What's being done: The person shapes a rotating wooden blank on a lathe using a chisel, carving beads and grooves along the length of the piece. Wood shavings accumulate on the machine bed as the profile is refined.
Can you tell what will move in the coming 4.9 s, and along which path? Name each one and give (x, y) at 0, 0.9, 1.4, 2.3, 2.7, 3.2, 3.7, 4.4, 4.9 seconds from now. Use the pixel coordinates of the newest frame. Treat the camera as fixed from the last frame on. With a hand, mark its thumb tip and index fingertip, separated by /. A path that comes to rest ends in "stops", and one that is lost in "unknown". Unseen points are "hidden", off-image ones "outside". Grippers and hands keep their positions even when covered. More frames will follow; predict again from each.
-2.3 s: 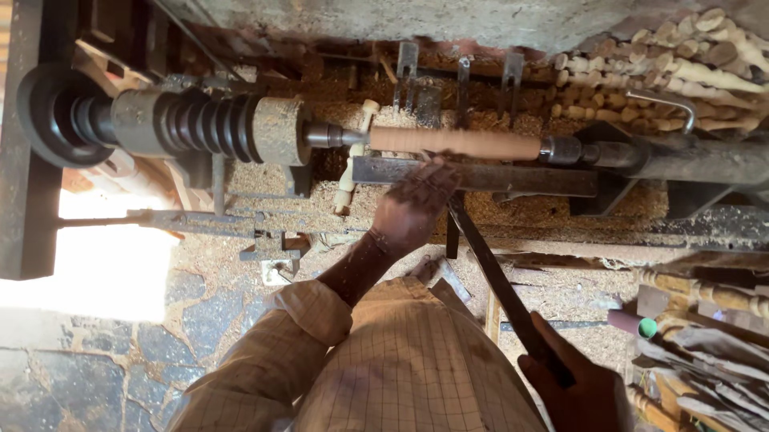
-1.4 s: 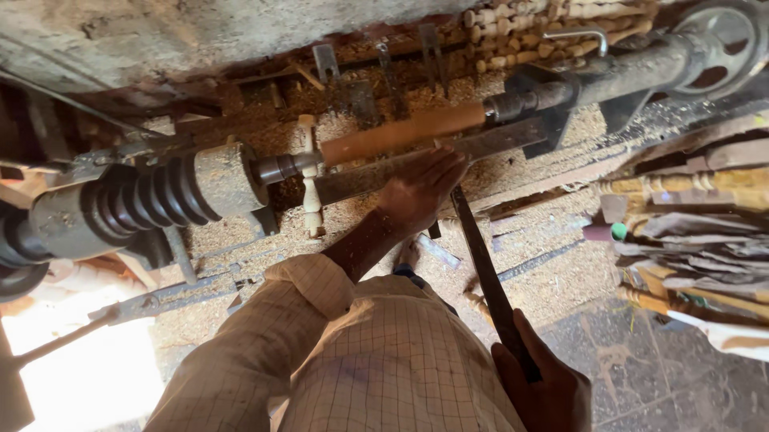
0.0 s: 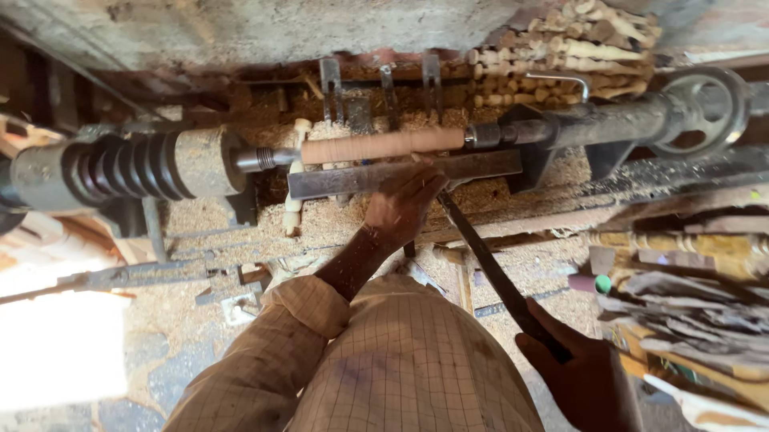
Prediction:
long dark metal chisel: (494, 271) (502, 261) (472, 273) (496, 260) (492, 276) (463, 278) (467, 272) (461, 238) (492, 243)
left hand: (434, 176)/(443, 175) (429, 187)/(446, 168) (436, 179)/(457, 176) (440, 173)/(450, 168) (451, 177)/(465, 175) (451, 187)/(466, 181) (419, 184)/(430, 178) (379, 175)/(389, 165) (416, 169)/(429, 162)
right hand: (521, 337)/(536, 304) (529, 315)/(537, 279) (479, 352)/(503, 319) (523, 327)/(540, 292) (505, 346)/(528, 318) (440, 353)/(483, 324) (476, 347)/(506, 310) (501, 295)/(505, 259) (539, 305)/(539, 272)

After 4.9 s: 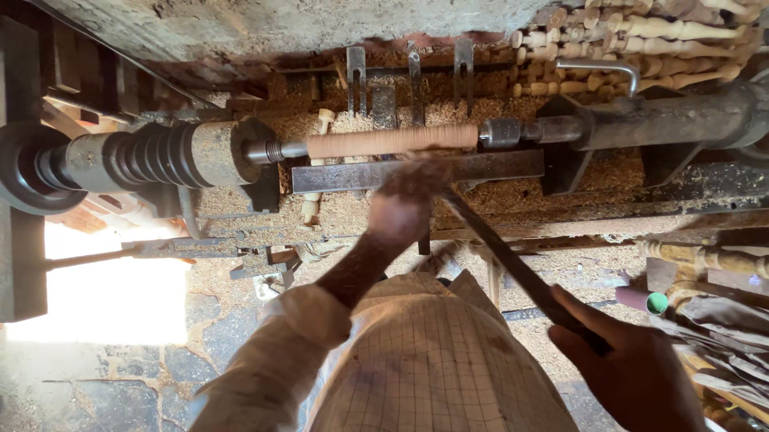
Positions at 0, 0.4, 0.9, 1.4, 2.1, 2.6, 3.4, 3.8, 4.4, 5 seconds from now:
long dark metal chisel: (508, 259) (506, 285) (446, 297) (483, 297) (490, 258) (461, 230) (425, 206) (449, 210) (521, 224) (546, 262)
left hand: (432, 173)/(447, 166) (463, 178)/(470, 175) (456, 188)/(470, 184) (464, 206)/(475, 199) (410, 187)/(417, 171) (378, 174)/(378, 163) (347, 172)/(349, 168) (356, 160)/(362, 151) (427, 192)/(431, 186) (466, 170)/(479, 160)
right hand: (554, 336)/(562, 297) (525, 363)/(549, 329) (422, 373)/(467, 348) (464, 387)/(508, 355) (534, 335)/(546, 295) (506, 296)/(506, 260) (476, 261)/(473, 229) (513, 267)/(511, 234) (579, 294)/(577, 257) (597, 344)/(611, 306)

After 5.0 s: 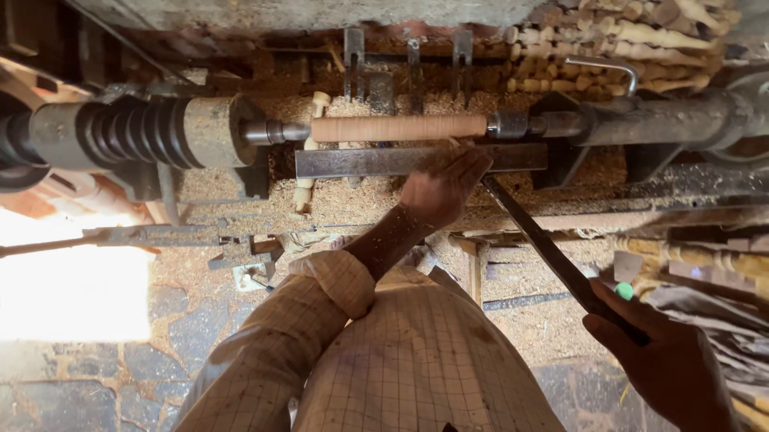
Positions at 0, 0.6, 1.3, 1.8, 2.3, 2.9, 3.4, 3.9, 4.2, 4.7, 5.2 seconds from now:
long dark metal chisel: (549, 252) (497, 280) (439, 258) (438, 249) (431, 250) (494, 289) (530, 255) (568, 254) (550, 268) (458, 283) (434, 256)
left hand: (480, 166)/(492, 157) (475, 180)/(491, 167) (479, 169)/(488, 160) (482, 168)/(493, 160) (468, 167)/(488, 157) (462, 182)/(481, 174) (447, 168)/(466, 162) (462, 166)/(476, 154) (484, 178)/(504, 165) (421, 177)/(431, 172) (357, 167)/(367, 156)
right hand: (591, 325)/(602, 292) (492, 367)/(526, 346) (384, 328)/(433, 307) (372, 319)/(424, 303) (371, 335)/(423, 306) (501, 386)/(521, 355) (584, 333)/(580, 296) (623, 327)/(611, 289) (595, 368)/(602, 326) (480, 389)/(501, 333) (482, 344)/(491, 298)

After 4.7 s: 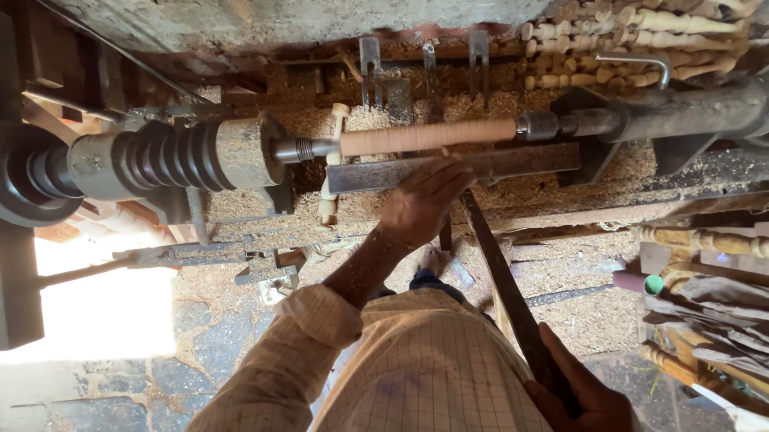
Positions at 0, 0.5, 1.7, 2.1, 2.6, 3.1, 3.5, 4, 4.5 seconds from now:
long dark metal chisel: (503, 282) (479, 258) (530, 279) (502, 263) (562, 215) (601, 219) (606, 236) (571, 281) (530, 293)
left hand: (461, 182)/(471, 177) (398, 176)/(408, 165) (493, 178)/(503, 172) (427, 177)/(436, 170) (460, 164)/(467, 156) (512, 155)/(521, 149) (531, 161)/(537, 160) (528, 167)/(531, 165) (495, 202)/(514, 186)
right hand: (531, 383)/(548, 328) (534, 340)/(536, 295) (554, 379)/(578, 336) (550, 351)/(558, 304) (623, 282)/(613, 257) (633, 301)/(627, 279) (633, 319)/(632, 294) (592, 361)/(603, 324) (545, 387)/(566, 351)

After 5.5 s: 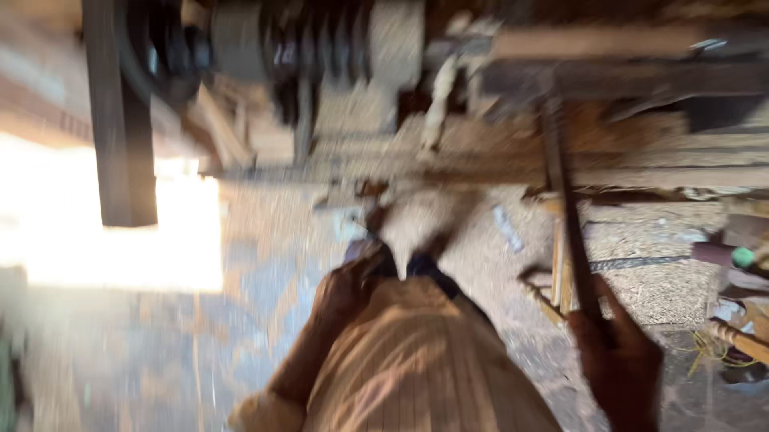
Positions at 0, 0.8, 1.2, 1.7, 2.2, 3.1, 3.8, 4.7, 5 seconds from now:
long dark metal chisel: (572, 222) (454, 218) (453, 218) (448, 206) (445, 204) (444, 201) (459, 202) (577, 225) (540, 223)
left hand: (380, 276)/(378, 256) (487, 115)/(512, 105) (490, 103)/(510, 91) (485, 94)/(507, 82) (478, 92)/(503, 85) (489, 94)/(507, 84) (492, 94)/(511, 88) (534, 106)/(545, 93) (533, 102)/(550, 98)
right hand: (573, 318)/(599, 281) (406, 313)/(455, 286) (399, 300)/(459, 281) (386, 284)/(451, 266) (387, 282)/(452, 255) (387, 274)/(446, 252) (410, 284)/(462, 254) (606, 350)/(616, 297) (532, 347)/(565, 302)

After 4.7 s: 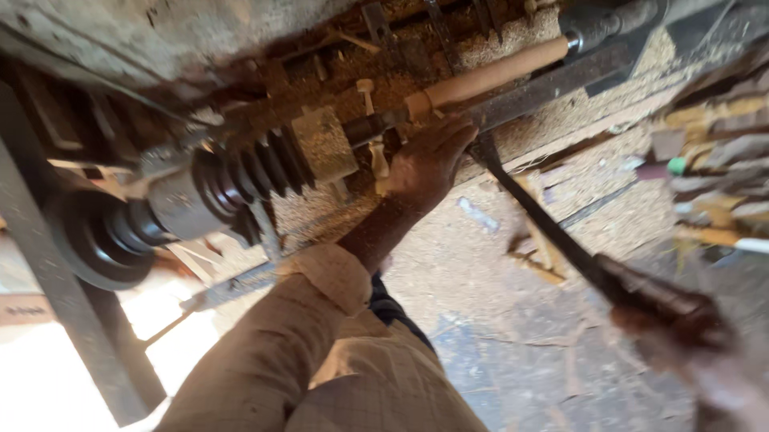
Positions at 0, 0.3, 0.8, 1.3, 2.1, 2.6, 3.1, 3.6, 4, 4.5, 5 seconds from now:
long dark metal chisel: (550, 228) (519, 238) (548, 224) (488, 248) (449, 262) (449, 259) (434, 256) (428, 251) (438, 254) (510, 250) (588, 256)
left hand: (470, 141)/(475, 129) (467, 138)/(480, 130) (472, 129)/(481, 127) (451, 149)/(466, 139) (436, 153)/(447, 144) (433, 152)/(447, 142) (431, 151)/(448, 140) (421, 150)/(446, 137) (427, 151)/(452, 133) (277, 372)/(273, 353) (340, 364)/(338, 349)
right hand: (620, 323)/(607, 272) (561, 347)/(569, 295) (609, 330)/(608, 272) (516, 359)/(534, 306) (449, 364)/(478, 323) (445, 365)/(475, 318) (421, 353)/(458, 311) (405, 345)/(445, 300) (428, 349)/(454, 299) (511, 345)/(517, 362) (585, 371)/(586, 384)

